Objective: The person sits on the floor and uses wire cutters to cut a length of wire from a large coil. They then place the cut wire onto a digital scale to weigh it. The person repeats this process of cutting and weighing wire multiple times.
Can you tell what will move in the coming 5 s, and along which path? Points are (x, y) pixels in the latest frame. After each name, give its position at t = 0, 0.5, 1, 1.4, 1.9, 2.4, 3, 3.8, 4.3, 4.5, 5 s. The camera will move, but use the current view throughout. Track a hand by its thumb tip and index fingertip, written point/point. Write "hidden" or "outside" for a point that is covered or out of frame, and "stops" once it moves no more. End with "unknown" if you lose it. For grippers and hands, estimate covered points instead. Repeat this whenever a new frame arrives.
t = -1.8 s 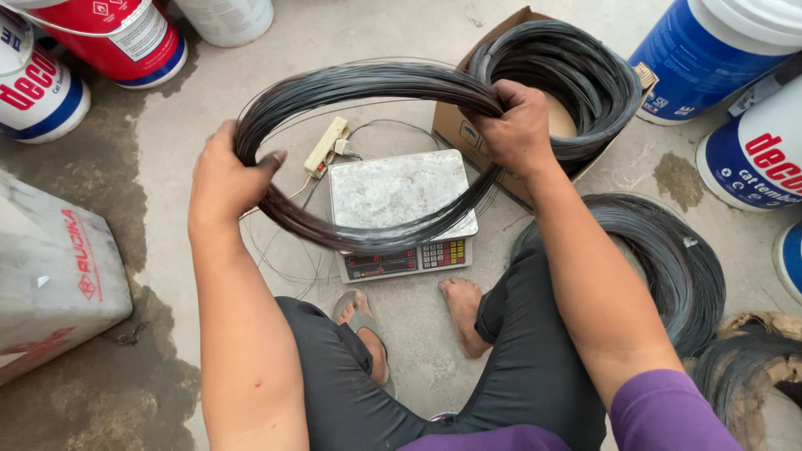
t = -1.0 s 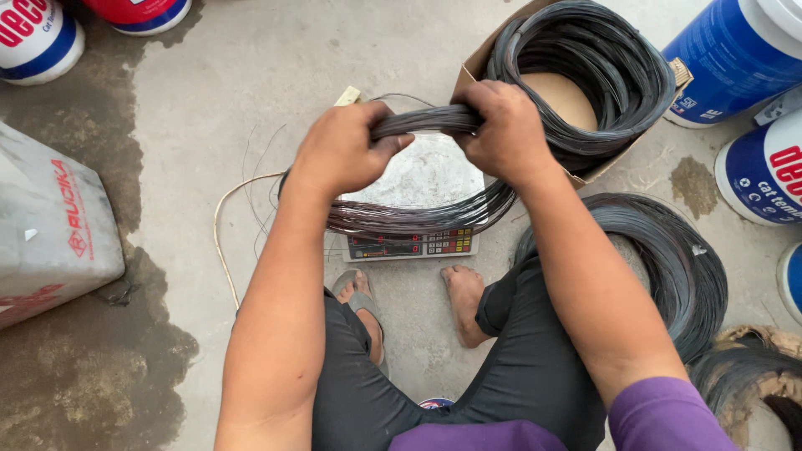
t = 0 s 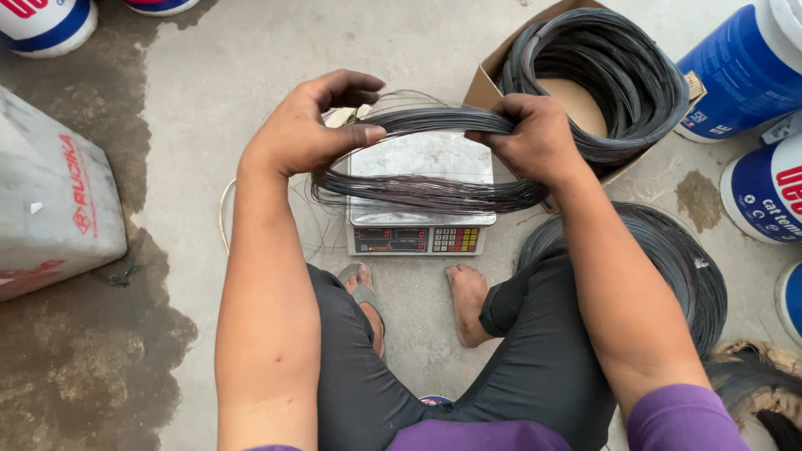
small coil of black wire: (429, 159) (432, 141) (434, 138) (442, 126) (443, 120) (480, 108) (478, 114) (444, 110) (372, 130) (366, 115) (408, 101)
left hand: (378, 136)/(381, 90) (359, 97)/(368, 91) (334, 62)/(331, 73) (341, 64)/(329, 55) (348, 62)/(299, 21) (397, 80)/(377, 68) (462, 114)/(443, 97) (438, 46)/(438, 68) (347, 30)/(364, 62) (303, 9)/(326, 38) (458, 166)/(459, 112)
right hand: (468, 135)/(491, 132) (509, 108)/(520, 114) (515, 110)/(522, 110) (516, 103)/(522, 103) (498, 103)/(528, 121) (509, 85)/(531, 108) (532, 66)/(542, 103) (455, 139)/(466, 144) (373, 211)/(389, 183) (380, 255)/(393, 225) (433, 117)/(441, 145)

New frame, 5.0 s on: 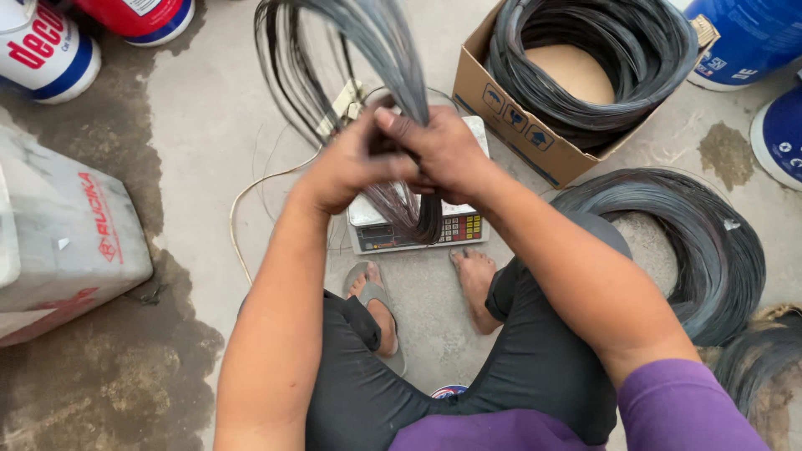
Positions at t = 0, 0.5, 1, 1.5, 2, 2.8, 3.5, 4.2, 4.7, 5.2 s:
small coil of black wire: (357, 100) (417, 93) (356, 95) (320, 117) (324, 123) (377, 147) (405, 178) (408, 156) (382, 160) (405, 175)
left hand: (412, 159)/(414, 102) (449, 133)/(442, 150) (338, 19)/(364, 52) (263, 28)/(282, 46) (239, 29)/(260, 47) (282, 134)/(251, 152) (382, 165)/(383, 148) (389, 108)/(385, 140) (397, 107)/(387, 144) (456, 147)/(425, 160)
right hand: (384, 113)/(400, 139) (426, 12)/(418, 33) (448, 180)/(477, 136) (405, 173)/(428, 170) (415, 189)/(427, 191) (411, 146)/(444, 144) (436, 154)/(454, 145) (495, 110)/(485, 103) (472, 108)/(466, 97) (513, 51)/(518, 46)

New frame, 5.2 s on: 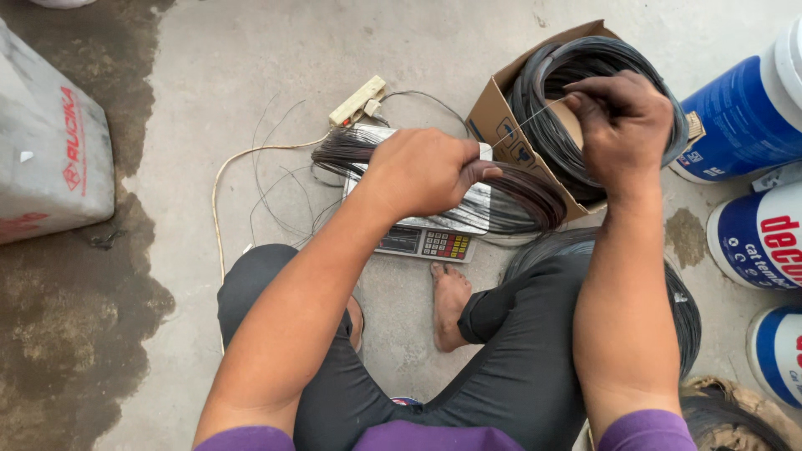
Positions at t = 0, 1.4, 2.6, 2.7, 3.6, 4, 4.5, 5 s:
small coil of black wire: (439, 179) (429, 159) (459, 184) (458, 180) (440, 191) (445, 165) (444, 201) (418, 175)
left hand: (499, 165)/(458, 170) (464, 113)/(442, 127) (466, 148)/(443, 134) (468, 141)/(441, 128) (471, 151)/(458, 134) (461, 133)/(449, 122) (492, 175)/(506, 147) (448, 147)/(435, 135)
right hand: (566, 92)/(572, 89) (492, 159)/(483, 162) (427, 178)/(420, 186) (439, 179)/(431, 188) (494, 208)/(495, 191) (471, 168)/(463, 173) (506, 138)/(506, 133) (434, 200)/(450, 143)

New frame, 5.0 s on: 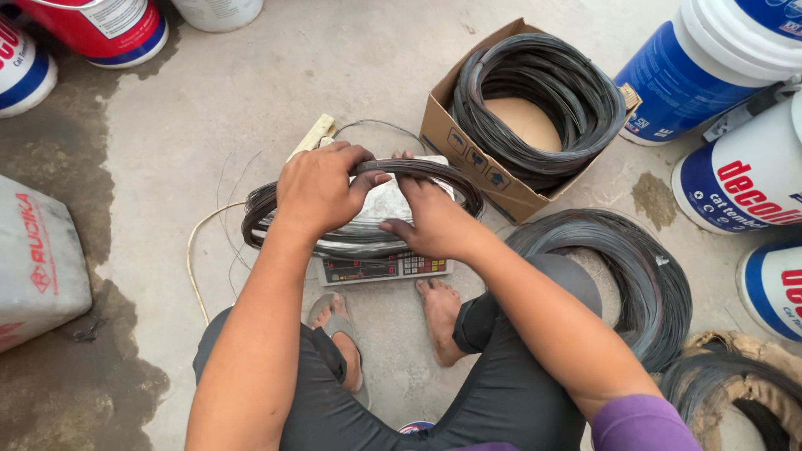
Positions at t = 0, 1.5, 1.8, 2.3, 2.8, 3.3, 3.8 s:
small coil of black wire: (363, 208) (383, 213) (376, 211) (386, 233) (376, 208) (373, 222) (381, 222)
left hand: (383, 176)/(371, 167) (383, 188)/(383, 173) (383, 189)/(384, 166) (406, 204)/(410, 186) (371, 186)/(370, 173) (388, 197)/(389, 182) (402, 194)/(410, 174)
right hand: (383, 228)/(388, 170) (369, 212)/(377, 192) (425, 182)/(423, 183) (412, 181)/(413, 175) (370, 221)/(369, 219) (422, 158)/(418, 157) (414, 164)/(411, 162)

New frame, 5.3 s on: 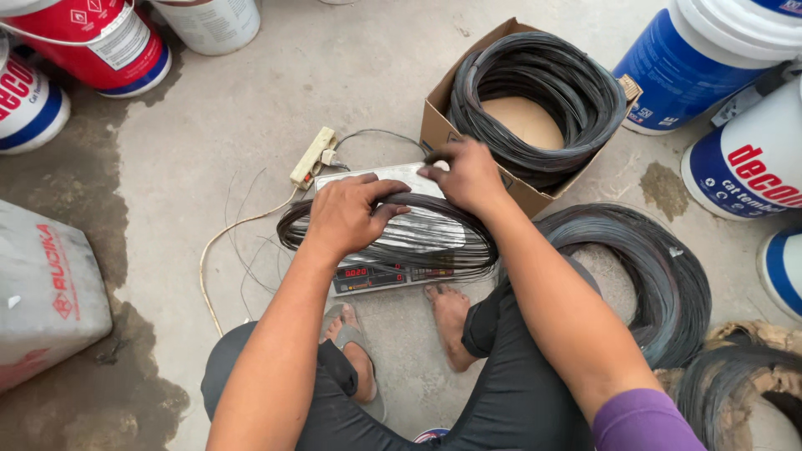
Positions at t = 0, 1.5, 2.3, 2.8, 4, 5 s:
small coil of black wire: (388, 233) (381, 233) (375, 241) (367, 241) (381, 226) (387, 206)
left hand: (402, 206)/(406, 188) (395, 201)/(394, 188) (382, 221)/(388, 202) (380, 211)/(378, 187) (336, 199)/(334, 191) (388, 190)/(383, 162)
right hand: (424, 172)/(425, 169) (428, 201)/(423, 191) (396, 205)/(403, 190) (385, 198)/(390, 182) (435, 215)/(445, 200) (430, 183)/(431, 162)

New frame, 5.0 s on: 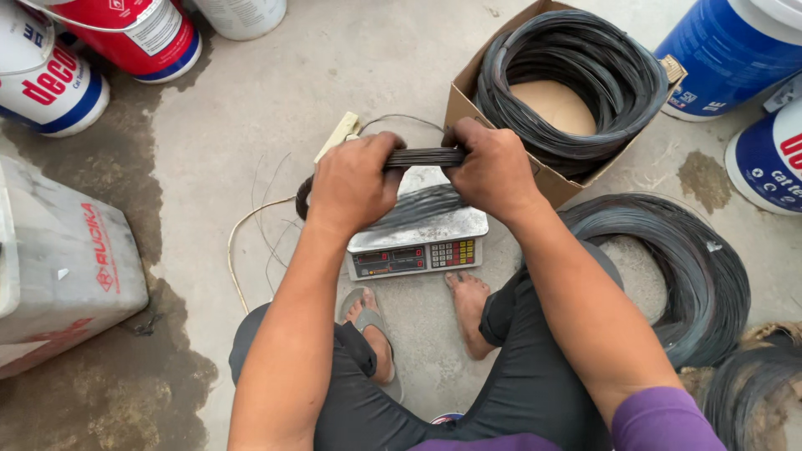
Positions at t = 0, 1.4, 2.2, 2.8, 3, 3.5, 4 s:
small coil of black wire: (403, 188) (385, 180) (386, 181) (380, 199) (387, 195) (399, 188) (392, 167)
left hand: (404, 172)/(399, 143) (342, 156)/(330, 159) (361, 160)/(346, 168) (402, 176)/(387, 162) (376, 166)/(352, 174) (376, 151)/(354, 160) (337, 144)/(329, 166)
right hand: (448, 165)/(449, 144) (474, 141)/(477, 124) (470, 150)/(476, 142) (434, 168)/(447, 162) (448, 158)/(464, 155) (444, 155)/(462, 150) (484, 183)/(489, 121)

